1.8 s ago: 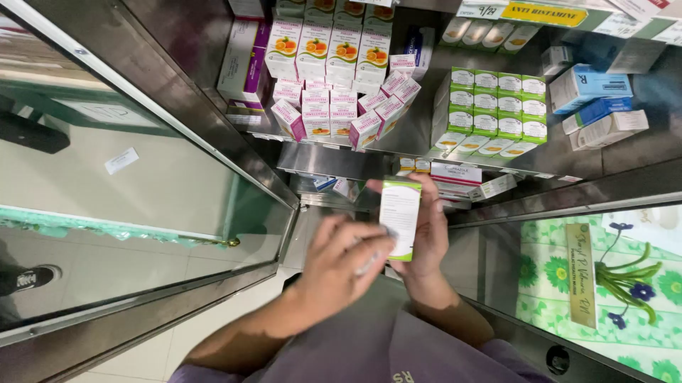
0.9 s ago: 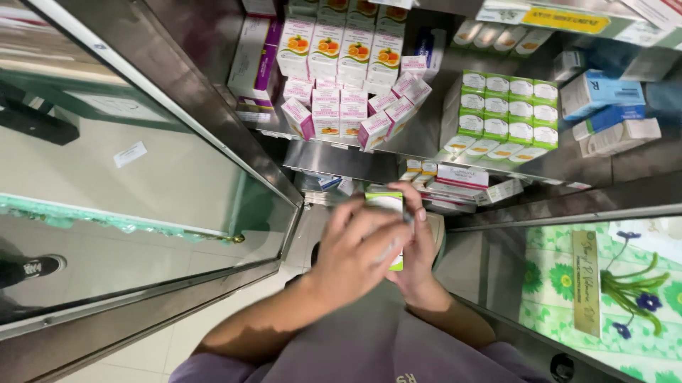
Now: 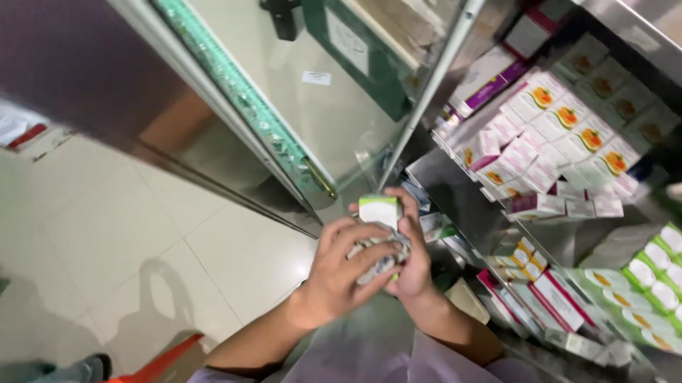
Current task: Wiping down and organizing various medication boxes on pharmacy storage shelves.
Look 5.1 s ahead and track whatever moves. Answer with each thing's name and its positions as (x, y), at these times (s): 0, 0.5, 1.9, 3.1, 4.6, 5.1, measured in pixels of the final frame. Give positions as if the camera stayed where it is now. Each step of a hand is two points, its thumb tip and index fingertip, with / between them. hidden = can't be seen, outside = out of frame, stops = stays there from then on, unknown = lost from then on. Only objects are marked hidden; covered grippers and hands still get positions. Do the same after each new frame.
green and white medicine box: (379, 232) (365, 243) (482, 277) (512, 330) (594, 342) (602, 323)
crumpled grey-white wiping cloth: (378, 259) (358, 270) (493, 289) (586, 359) (571, 334) (566, 326)
left hand: (396, 270)/(395, 250) (369, 280)/(373, 266) (499, 298)/(514, 292) (580, 367)/(620, 369) (571, 336)/(607, 339) (578, 333)/(613, 310)
right hand: (402, 221)/(387, 191) (384, 233)/(372, 206) (527, 273)/(483, 243) (563, 346)/(549, 324) (576, 328)/(631, 356) (572, 333)/(635, 324)

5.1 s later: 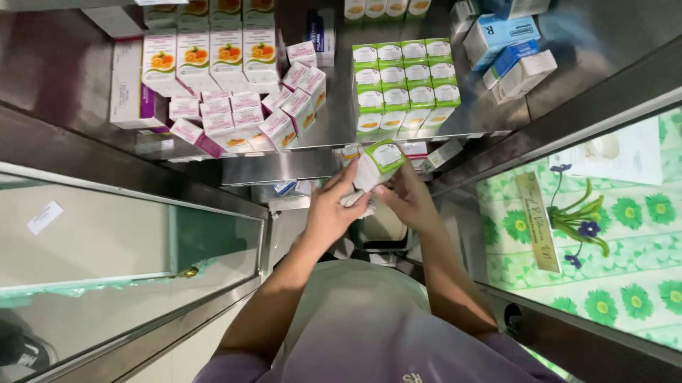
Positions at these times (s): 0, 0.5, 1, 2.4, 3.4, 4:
green and white medicine box: (378, 165) (379, 139) (380, 131) (380, 112) (377, 95) (377, 95)
crumpled grey-white wiping cloth: (355, 201) (362, 159) (360, 152) (368, 137) (234, 114) outside
row of three green and white medicine boxes: (368, 78) (368, 78) (368, 78) (374, 59) (370, 54) (370, 54)
left hand: (368, 194)/(359, 161) (374, 153)/(368, 128) (372, 147)/(365, 122) (374, 129)/(368, 102) (245, 107)/(227, 71) outside
right hand: (374, 192)/(389, 145) (377, 150)/(393, 119) (376, 143)/(390, 115) (381, 127)/(400, 138) (320, 104)/(342, 86) outside

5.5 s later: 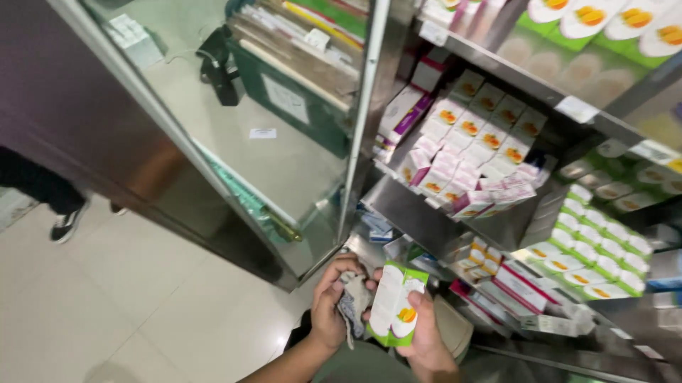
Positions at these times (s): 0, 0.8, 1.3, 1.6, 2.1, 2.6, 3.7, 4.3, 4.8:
crumpled grey-white wiping cloth: (353, 304) (291, 306) (328, 307) (327, 308) (312, 331) (316, 326) (300, 306) (316, 320) (323, 333)
green and white medicine box with orange picture: (396, 305) (316, 300) (347, 307) (338, 300) (326, 313) (323, 288) (318, 304) (323, 301) (327, 286)
left hand: (339, 286)/(361, 275) (305, 306)/(301, 286) (340, 304)/(334, 296) (340, 314)/(327, 292) (320, 353)/(326, 332) (330, 337)/(328, 310) (287, 324)/(310, 295) (307, 340)/(328, 311) (325, 343)/(335, 320)
right hand: (411, 294)/(386, 267) (311, 286)/(310, 255) (353, 285)/(336, 274) (344, 284)/(324, 273) (331, 286)/(304, 277) (340, 262)/(307, 250) (327, 267)/(290, 255) (335, 266)/(304, 260) (343, 253)/(312, 246)

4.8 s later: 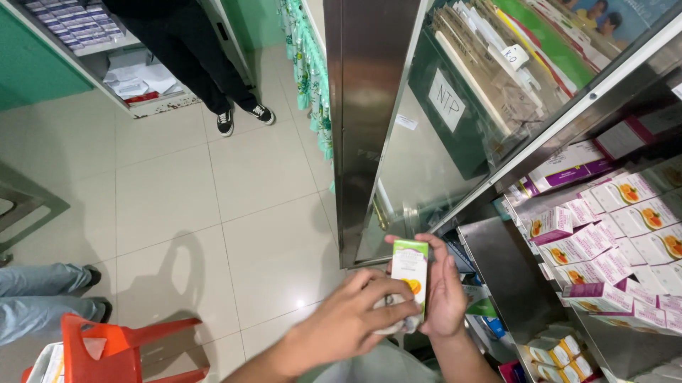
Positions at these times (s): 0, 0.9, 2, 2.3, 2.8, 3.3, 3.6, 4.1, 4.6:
crumpled grey-white wiping cloth: (396, 317) (378, 258) (377, 275) (405, 296) (388, 275) (383, 277) (379, 307) (403, 311) (406, 299)
green and white medicine box with orange picture: (409, 279) (384, 285) (391, 285) (395, 275) (379, 271) (383, 287) (400, 283) stops
left hand: (394, 327)/(414, 314) (375, 273)/(389, 239) (372, 288)/(390, 262) (405, 311)/(419, 290) (393, 289)/(402, 266) (389, 286)/(396, 266) (381, 315)/(390, 300) (402, 325)/(417, 304) (413, 314)/(422, 296)
right hand: (447, 257)/(418, 235) (412, 259)/(387, 241) (441, 262)/(397, 239) (441, 255)/(403, 235) (418, 247)/(380, 230) (415, 263)/(384, 239) (435, 267)/(413, 239) (433, 271)/(411, 243) (436, 271)/(411, 245)

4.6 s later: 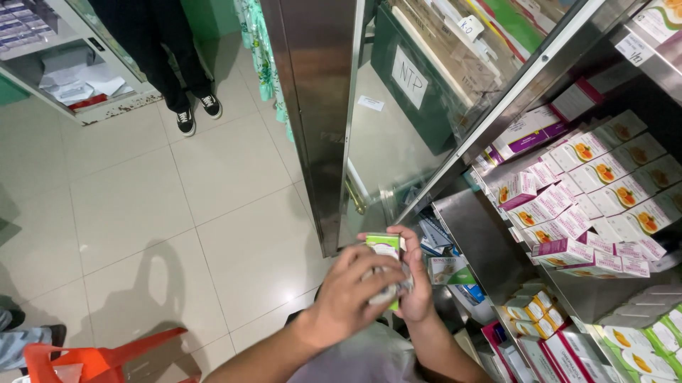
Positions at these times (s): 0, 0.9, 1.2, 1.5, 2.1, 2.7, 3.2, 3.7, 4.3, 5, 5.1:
crumpled grey-white wiping cloth: (388, 283) (391, 291) (386, 259) (393, 294) (394, 290) (394, 293) (382, 299) (360, 269) (362, 272) (380, 298) (382, 310)
green and white medicine box with orange picture: (384, 269) (399, 265) (385, 276) (394, 264) (390, 264) (388, 264) (362, 275) (368, 285) (373, 282) (374, 272) (382, 271)
left hand: (395, 296)/(402, 278) (395, 305)/(406, 287) (394, 272)/(401, 254) (399, 309)/(408, 291) (401, 303)/(409, 286) (403, 313)/(409, 291) (390, 318)/(398, 293) (372, 276)/(371, 254) (377, 281)/(380, 260) (391, 311)/(396, 290) (388, 323)/(397, 303)
right hand: (414, 251)/(388, 229) (428, 245)/(407, 227) (414, 252)/(389, 231) (427, 244)/(403, 225) (426, 244)/(397, 226) (423, 245)/(394, 227) (410, 252)/(365, 238) (396, 250)/(363, 238) (395, 255)/(373, 238) (406, 253)/(376, 233) (416, 249)/(387, 231)

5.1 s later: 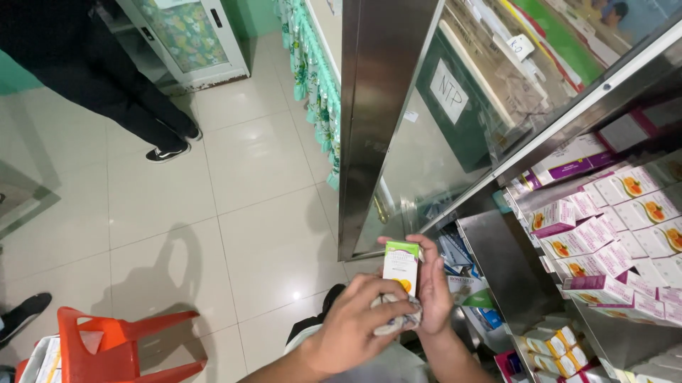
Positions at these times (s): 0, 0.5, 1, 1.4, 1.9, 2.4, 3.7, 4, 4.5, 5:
crumpled grey-white wiping cloth: (396, 316) (391, 289) (391, 276) (361, 257) (362, 284) (379, 301) (384, 300) (378, 257) (376, 263) (381, 268)
green and white medicine box with orange picture: (400, 278) (390, 285) (384, 276) (377, 282) (380, 269) (385, 267) (395, 267) (385, 283) (388, 286) (401, 283)
left hand: (402, 330)/(413, 312) (401, 301)/(410, 289) (392, 296)/(407, 272) (368, 269)/(376, 246) (367, 297)/(380, 280) (382, 316)/(398, 297) (389, 309)/(399, 295) (390, 262)/(392, 248) (389, 265)/(392, 251) (392, 282)/(397, 266)
right hand: (437, 259)/(408, 238) (422, 264)/(394, 242) (415, 254)/(388, 235) (404, 257)/(379, 238) (406, 246)/(384, 228) (415, 246)/(393, 227) (426, 247)/(404, 229) (423, 257)/(399, 243) (425, 261)/(401, 246) (445, 261)/(415, 242)

